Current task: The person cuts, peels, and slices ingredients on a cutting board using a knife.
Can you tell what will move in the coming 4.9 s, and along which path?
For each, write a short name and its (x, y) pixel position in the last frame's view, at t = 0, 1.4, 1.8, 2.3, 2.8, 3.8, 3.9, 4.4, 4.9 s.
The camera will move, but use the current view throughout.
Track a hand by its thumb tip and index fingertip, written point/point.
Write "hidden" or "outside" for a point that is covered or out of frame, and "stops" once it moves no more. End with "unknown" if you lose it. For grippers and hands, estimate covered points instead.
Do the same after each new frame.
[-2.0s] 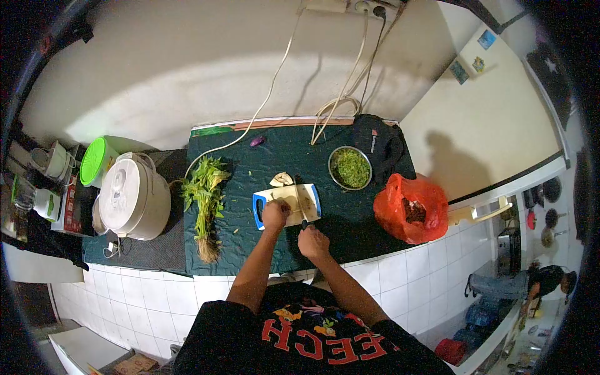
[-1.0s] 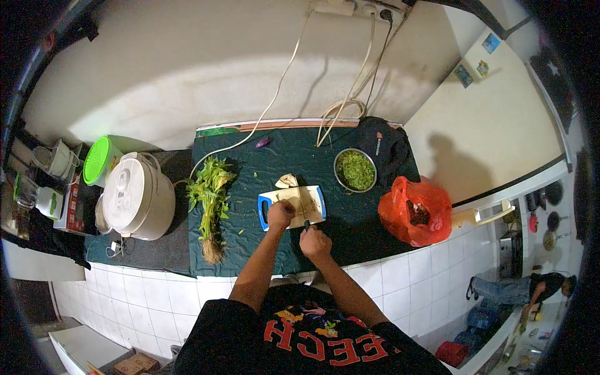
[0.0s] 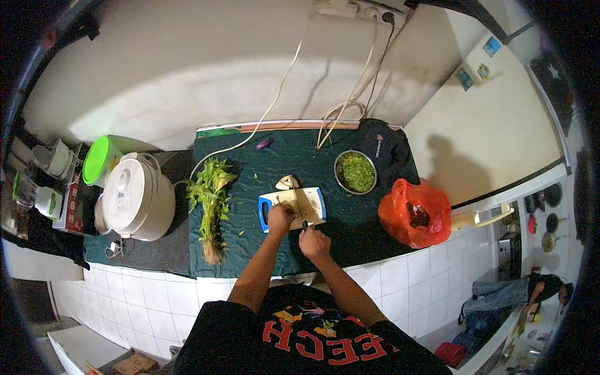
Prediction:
black-handled kitchen knife: (300, 207) (317, 224) (314, 217) (310, 203) (309, 213) (307, 220) (309, 222) (309, 213) (311, 208)
right hand: (303, 232)/(311, 232) (319, 246)/(326, 248) (317, 238)/(323, 240) (313, 230)/(321, 230) (310, 234)/(318, 235) (310, 237)/(317, 237) (309, 241)/(316, 240) (313, 234)/(319, 234) (314, 229)/(320, 228)

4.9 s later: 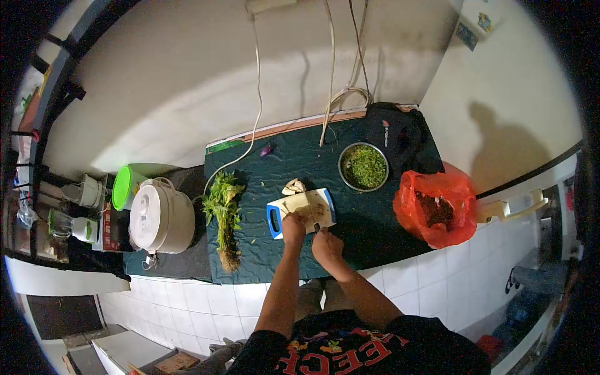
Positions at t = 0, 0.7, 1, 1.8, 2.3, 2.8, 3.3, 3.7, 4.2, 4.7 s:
black-handled kitchen knife: (313, 214) (309, 212) (308, 212) (306, 215) (306, 225) (318, 227) (325, 236) (321, 227) (320, 224) (313, 218)
pale eggplant piece: (303, 218) (305, 218) (305, 219) (296, 231) (289, 230) (295, 227) (302, 223) stops
left hand: (305, 218)/(302, 217) (304, 219)/(304, 215) (306, 221)/(304, 217) (297, 243)/(298, 236) (272, 229)/(271, 222) (279, 213)/(284, 209) (294, 215)/(295, 213) (305, 225)/(307, 222) stops
right hand: (317, 235)/(324, 233) (318, 236)/(322, 234) (317, 237)/(320, 235) (316, 238)/(323, 236) (311, 245)/(320, 244) (325, 246)/(336, 246) (330, 257)/(338, 258) (325, 246)/(333, 247) (324, 243)/(332, 245) (317, 235)/(324, 237)

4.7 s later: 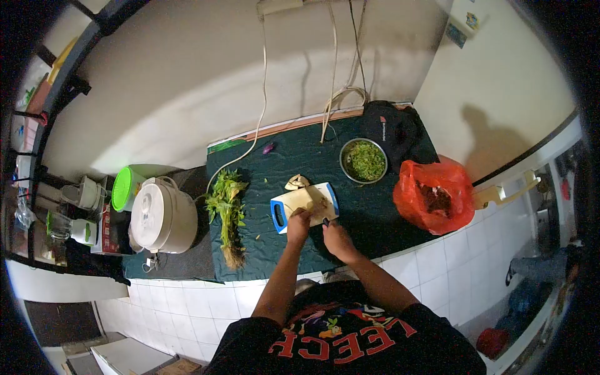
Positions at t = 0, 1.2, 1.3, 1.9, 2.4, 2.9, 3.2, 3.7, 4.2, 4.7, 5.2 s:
black-handled kitchen knife: (318, 209) (315, 213) (315, 213) (312, 212) (308, 207) (308, 210) (307, 208) (319, 207) (314, 222) (320, 212) (318, 205)
left hand: (309, 217)/(311, 213) (309, 214)/(307, 210) (310, 216)/(308, 212) (309, 216)/(308, 213) (308, 217)/(308, 213) (309, 218)/(307, 213) (296, 219)/(296, 216) (288, 213)/(285, 207) (284, 211)/(286, 207) (313, 214)/(312, 212) (310, 216)/(312, 213)
right hand: (323, 226)/(329, 227) (320, 230)/(327, 232) (321, 229)/(327, 232) (317, 230)/(325, 232) (312, 228)/(320, 230) (312, 229)/(321, 229) (311, 227)/(319, 227) (325, 228)/(333, 229) (322, 239)/(331, 239) (325, 230)/(333, 233) (321, 223)/(329, 225)

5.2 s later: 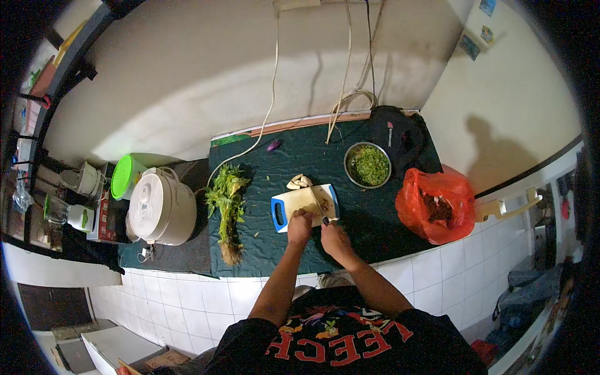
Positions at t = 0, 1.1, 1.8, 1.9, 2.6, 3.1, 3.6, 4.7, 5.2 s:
black-handled kitchen knife: (320, 206) (316, 210) (315, 217) (313, 210) (310, 209) (310, 213) (314, 210) (343, 230) (340, 240)
left hand: (311, 218)/(313, 214) (310, 215)/(304, 209) (309, 217)/(305, 213) (309, 217)/(306, 213) (306, 227)/(305, 218) (305, 228)/(304, 219) (306, 228)/(307, 217) (308, 216)/(304, 216) (282, 226)/(273, 222)
right hand: (322, 225)/(329, 227) (319, 229)/(327, 232) (319, 233)/(325, 235) (318, 230)/(325, 232) (317, 228)/(325, 231) (317, 233)/(325, 236) (330, 231)/(338, 228) (354, 249)/(362, 251) (354, 258)/(362, 259)

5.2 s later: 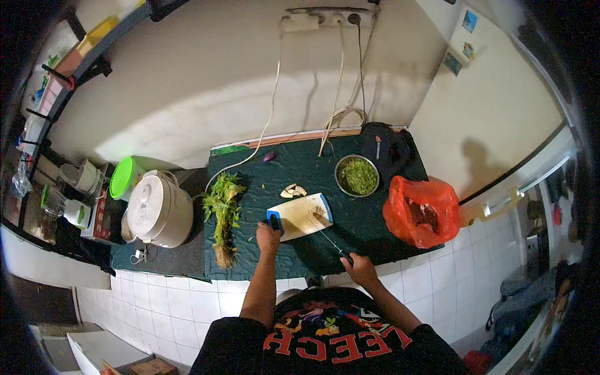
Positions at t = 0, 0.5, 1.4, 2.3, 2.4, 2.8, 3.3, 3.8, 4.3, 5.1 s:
black-handled kitchen knife: (330, 242) (318, 247) (347, 207) (336, 243) (343, 246) (358, 253) (348, 241) (343, 245) (349, 243) (323, 240)
white and blue cutting board: (300, 217) (300, 223) (324, 194) (304, 220) stops
pale eggplant wedge: (291, 189) (291, 189) (291, 189) (291, 189) (291, 189) (299, 188) (306, 214) (300, 217) (307, 218) (306, 216)
left hand: (275, 230)/(267, 226) (282, 236)/(280, 234) (309, 209)/(304, 202) (284, 209)/(277, 199) (291, 201)/(288, 191) (305, 195)/(306, 188) (309, 211)/(304, 212) (299, 212)/(301, 213) (309, 217)/(304, 215) (307, 220)/(308, 216)
right hand: (343, 259)/(351, 261) (336, 264)/(344, 263) (359, 222)/(367, 225) (354, 264)/(361, 260) (360, 266)/(367, 263) (372, 273)/(378, 274) (366, 262)/(372, 260) (359, 263)/(367, 262) (362, 263)/(369, 262) (324, 256)/(333, 254)

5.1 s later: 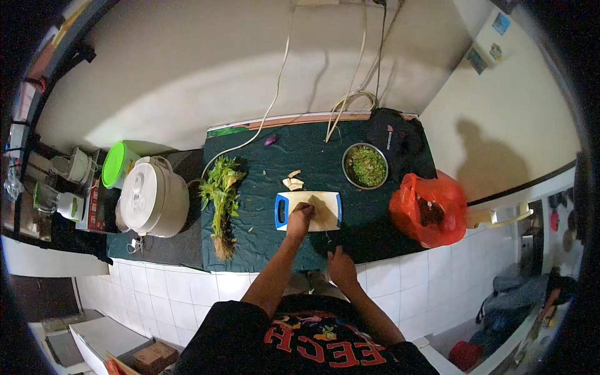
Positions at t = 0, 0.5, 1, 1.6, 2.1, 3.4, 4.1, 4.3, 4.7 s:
right hand: (330, 254)/(338, 251) (324, 259)/(333, 256) (323, 256)/(332, 254) (322, 255)/(332, 254) (324, 263)/(327, 257) (321, 260)/(330, 259) (321, 260)/(330, 258) (322, 258)/(331, 257) (318, 259)/(326, 255)

